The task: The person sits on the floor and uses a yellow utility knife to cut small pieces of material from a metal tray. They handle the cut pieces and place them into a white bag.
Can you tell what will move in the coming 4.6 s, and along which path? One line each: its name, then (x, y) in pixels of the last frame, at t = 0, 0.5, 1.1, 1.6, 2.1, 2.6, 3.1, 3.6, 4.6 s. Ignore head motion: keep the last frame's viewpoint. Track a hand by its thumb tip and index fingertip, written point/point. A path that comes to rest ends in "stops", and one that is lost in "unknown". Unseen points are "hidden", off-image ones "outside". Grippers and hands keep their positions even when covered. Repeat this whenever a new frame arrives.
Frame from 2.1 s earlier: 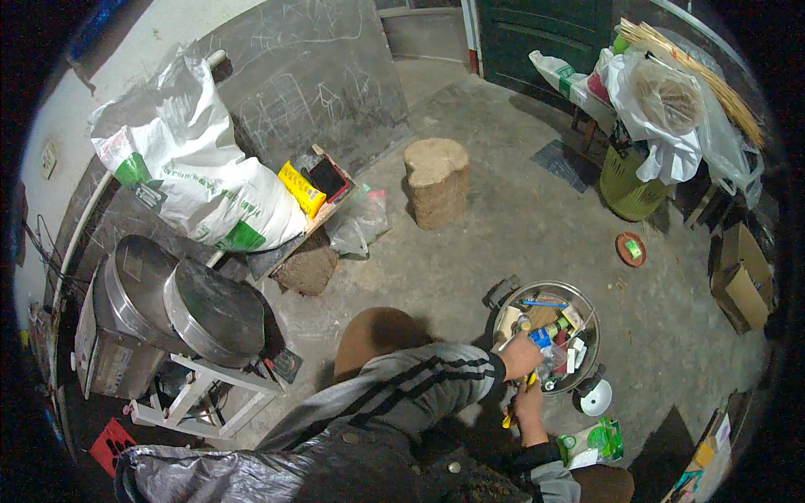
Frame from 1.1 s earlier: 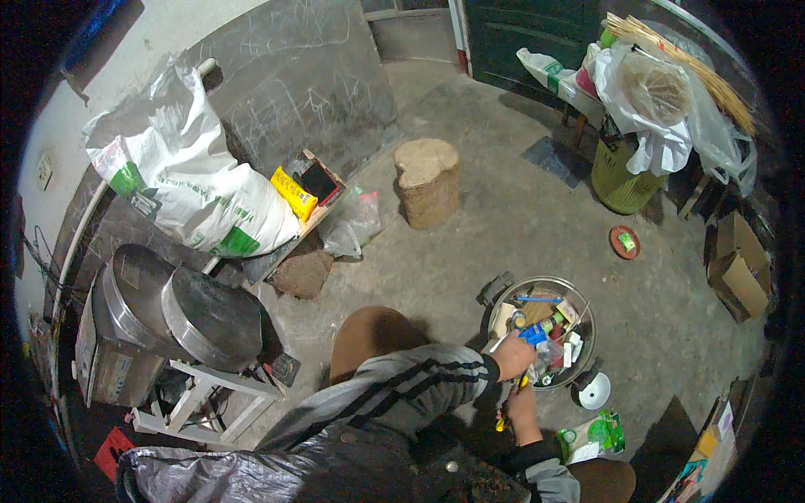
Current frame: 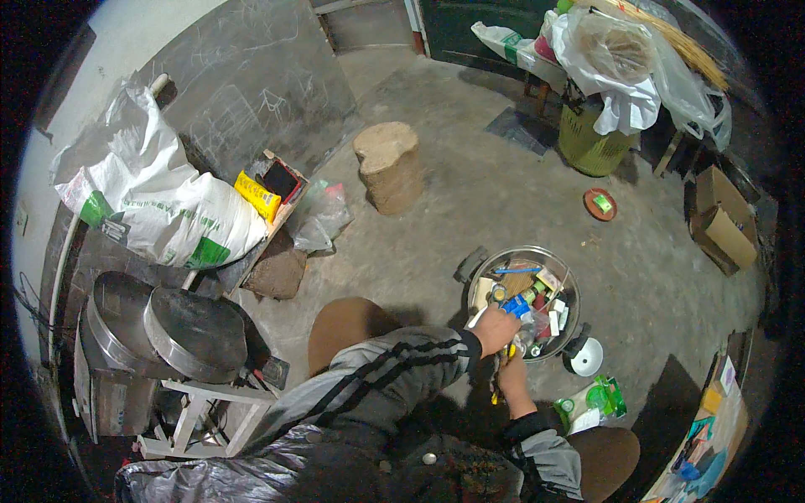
yellow utility knife: (506, 365) (516, 359) (513, 386) (512, 376) (510, 376) (513, 372) (508, 379) stops
crinkled clear and white plastic packet: (516, 340) (508, 337) (507, 340) (507, 340) (509, 343) (514, 341) (511, 343) (511, 344) (493, 330)
left hand: (508, 329)/(507, 330) (501, 327)/(502, 326) (504, 327)/(505, 326) (504, 333)/(503, 332) (505, 336)/(505, 336) (506, 339)/(503, 339) (508, 333)/(511, 332) (508, 331)/(508, 330) (510, 349)/(508, 347)
right hand: (503, 354)/(511, 348) (514, 348)/(517, 350) (507, 366)/(503, 372) (511, 356)/(502, 364) (511, 354)/(503, 362) (513, 351)/(505, 357) (513, 357)/(504, 364) (513, 360)/(498, 365) (518, 360)/(502, 365)

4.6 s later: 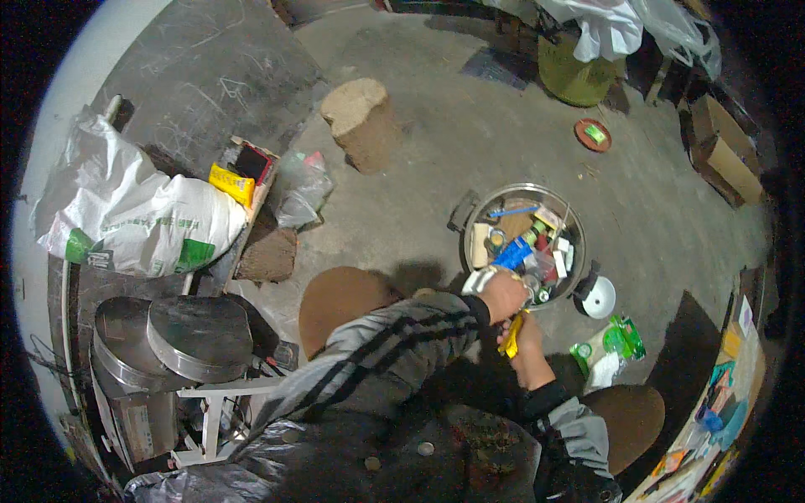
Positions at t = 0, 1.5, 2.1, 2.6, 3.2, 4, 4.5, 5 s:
crinkled clear and white plastic packet: (496, 278) (507, 278) (508, 277) (510, 278) (515, 278) (523, 278) (528, 279) (535, 288)
left hand: (517, 297)/(514, 295) (514, 296)/(512, 293) (517, 298)/(514, 294) (516, 289)/(514, 286) (510, 286)/(508, 283) (516, 295)/(523, 273) (525, 290)/(531, 277) (532, 283)/(529, 282)
right hand: (526, 309)/(510, 315) (519, 302)/(504, 315) (519, 299)/(504, 310) (519, 294)/(509, 305) (515, 299)/(503, 311) (524, 299)/(513, 309) (517, 296)/(515, 304) (523, 302)/(527, 307)

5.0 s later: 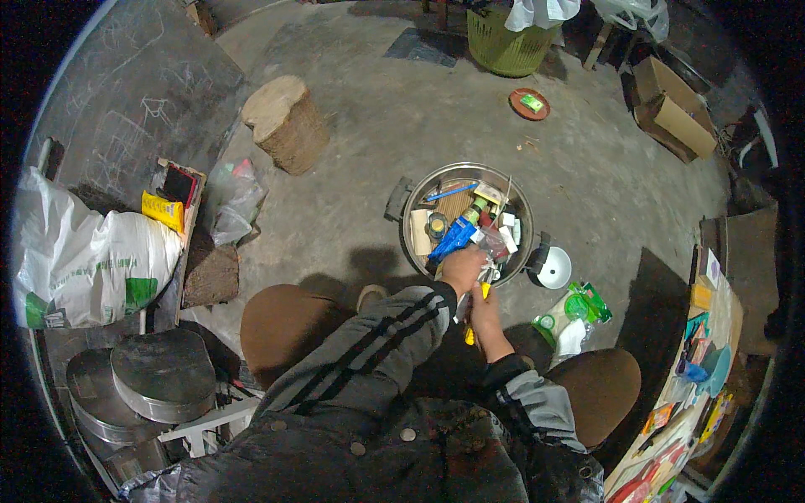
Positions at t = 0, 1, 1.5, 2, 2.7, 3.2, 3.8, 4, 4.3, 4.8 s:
yellow utility knife: (481, 306) (478, 312) (484, 317) (481, 318) (502, 286) (492, 277) (495, 273) (496, 272) (502, 267) (523, 262)
crinkled clear and white plastic packet: (484, 268) (485, 275) (485, 276) (487, 273) (475, 275) (470, 272) (467, 272) (468, 272) (473, 273) (481, 271)
left hand: (481, 264)/(478, 262) (478, 265)/(478, 263) (480, 267)/(478, 266) (481, 265)/(482, 260) (469, 263)/(468, 260) (458, 289)/(444, 272) (451, 291)/(433, 282) (453, 291)/(437, 285) (454, 290)/(439, 286) (444, 293)/(437, 288)
right hand: (474, 284)/(480, 288) (473, 292)/(475, 294) (475, 299)/(477, 302) (475, 294)/(472, 305) (485, 284)/(500, 278) (480, 276)/(494, 270) (489, 274)/(501, 269) (491, 275)/(503, 266) (495, 270)/(507, 262) (514, 263)/(521, 263)

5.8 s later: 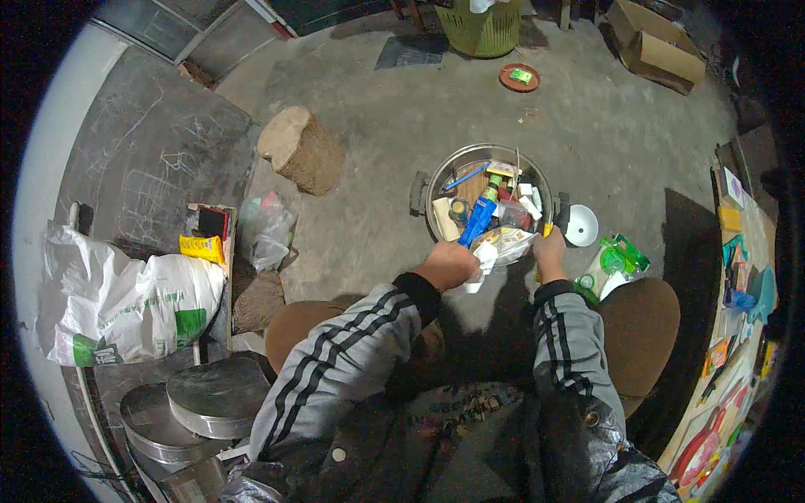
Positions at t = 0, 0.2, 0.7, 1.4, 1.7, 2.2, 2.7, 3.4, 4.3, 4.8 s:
yellow utility knife: (547, 233) (538, 232) (535, 234) (507, 246) (504, 249) (502, 249) (499, 246) (502, 242) (523, 237) (520, 235)
crinkled clear and white plastic packet: (508, 244) (503, 245) (502, 244) (489, 243) (488, 245) (488, 246) (490, 240) (494, 238) (498, 239) (493, 244)
white paper label card: (481, 268) (469, 256) (468, 262) (463, 261) (462, 262) (462, 265) (469, 267) hidden hidden hidden
left hand: (473, 273)/(464, 269) (465, 262)/(454, 258) (471, 261)/(458, 256) (465, 257)/(454, 251) (465, 258)/(452, 252) (466, 262)/(451, 255) (464, 265)/(461, 259) (490, 256)/(474, 260) (491, 278)/(487, 279) (489, 283)/(488, 283)
right hand: (540, 234)/(547, 231) (530, 235)/(540, 226) (524, 237)/(534, 227) (499, 249)/(506, 237) (496, 252)/(504, 240) (493, 252)/(499, 238) (494, 253)/(496, 237) (494, 246)/(501, 238) (513, 241)/(522, 233) (512, 241)/(520, 231)

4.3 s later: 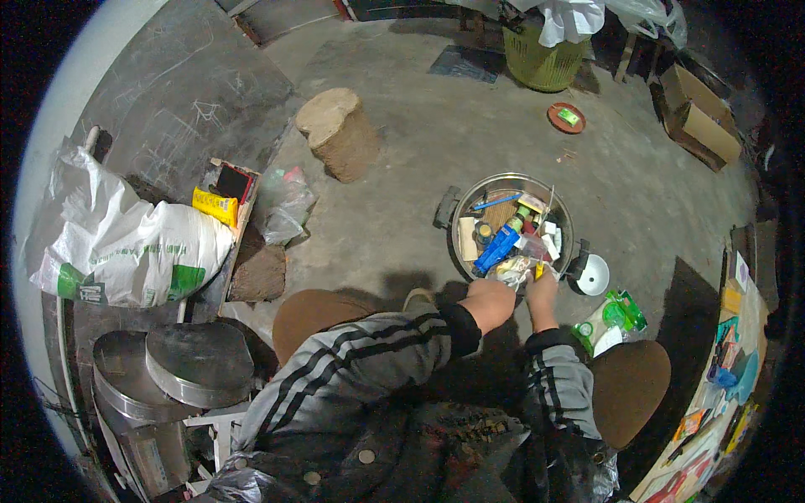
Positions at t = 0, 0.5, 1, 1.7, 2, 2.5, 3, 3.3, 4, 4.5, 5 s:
yellow utility knife: (538, 273) (535, 271) (535, 269) (517, 277) (520, 274) (544, 268) (525, 275) (526, 275) (530, 278) (534, 281) (542, 280)
crinkled clear and white plastic packet: (516, 270) (508, 275) (510, 273) (506, 271) (508, 273) (512, 272) (504, 275) (504, 274) (500, 274) (496, 273) (515, 273)
white paper label card: hidden hidden hidden hidden hidden hidden (479, 241) (454, 250) (283, 229) (280, 270) (312, 265)
left hand: (502, 306)/(498, 306) (500, 311)/(498, 310) (497, 316)/(495, 313) (493, 300)/(490, 299) (497, 304)/(494, 303) (504, 347)/(499, 347) (477, 243)/(467, 236) (447, 257)/(442, 246) (276, 231)/(273, 235) (273, 268)/(265, 273) (326, 131)/(334, 125)
right hand: (527, 274)/(537, 269) (526, 274)/(536, 266) (524, 272)/(534, 267) (508, 279)/(515, 274) (515, 276)/(520, 274) (532, 268)/(539, 265) (512, 269)/(519, 267) (514, 267)/(520, 265) (519, 269)/(533, 264) (523, 273)/(535, 268) (535, 272)/(541, 271)

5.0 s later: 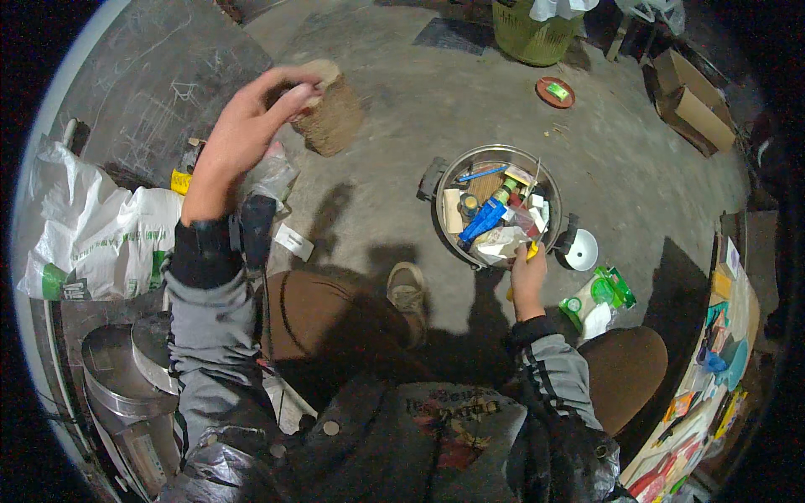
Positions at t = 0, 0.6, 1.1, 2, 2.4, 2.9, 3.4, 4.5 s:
yellow utility knife: (530, 254) (556, 243) (532, 274) (463, 301) (533, 264) (579, 272) (588, 258) (577, 256)
thin white stick: hidden hidden hidden hidden (501, 233) (537, 248) (543, 242) (546, 237)
left hand: (302, 98)/(311, 93) (512, 219)/(510, 217) (496, 213)/(496, 209) (493, 222)/(494, 216) (493, 220)/(494, 204) (536, 273)/(527, 259) (527, 257)/(520, 258) (525, 217)/(531, 232)
right hand: (523, 246)/(529, 244) (579, 214)/(570, 222) (526, 261)/(529, 265) (460, 305)/(462, 300) (522, 245)/(507, 232) (571, 256)/(547, 235) (565, 245)/(564, 233) (554, 245)/(557, 245)

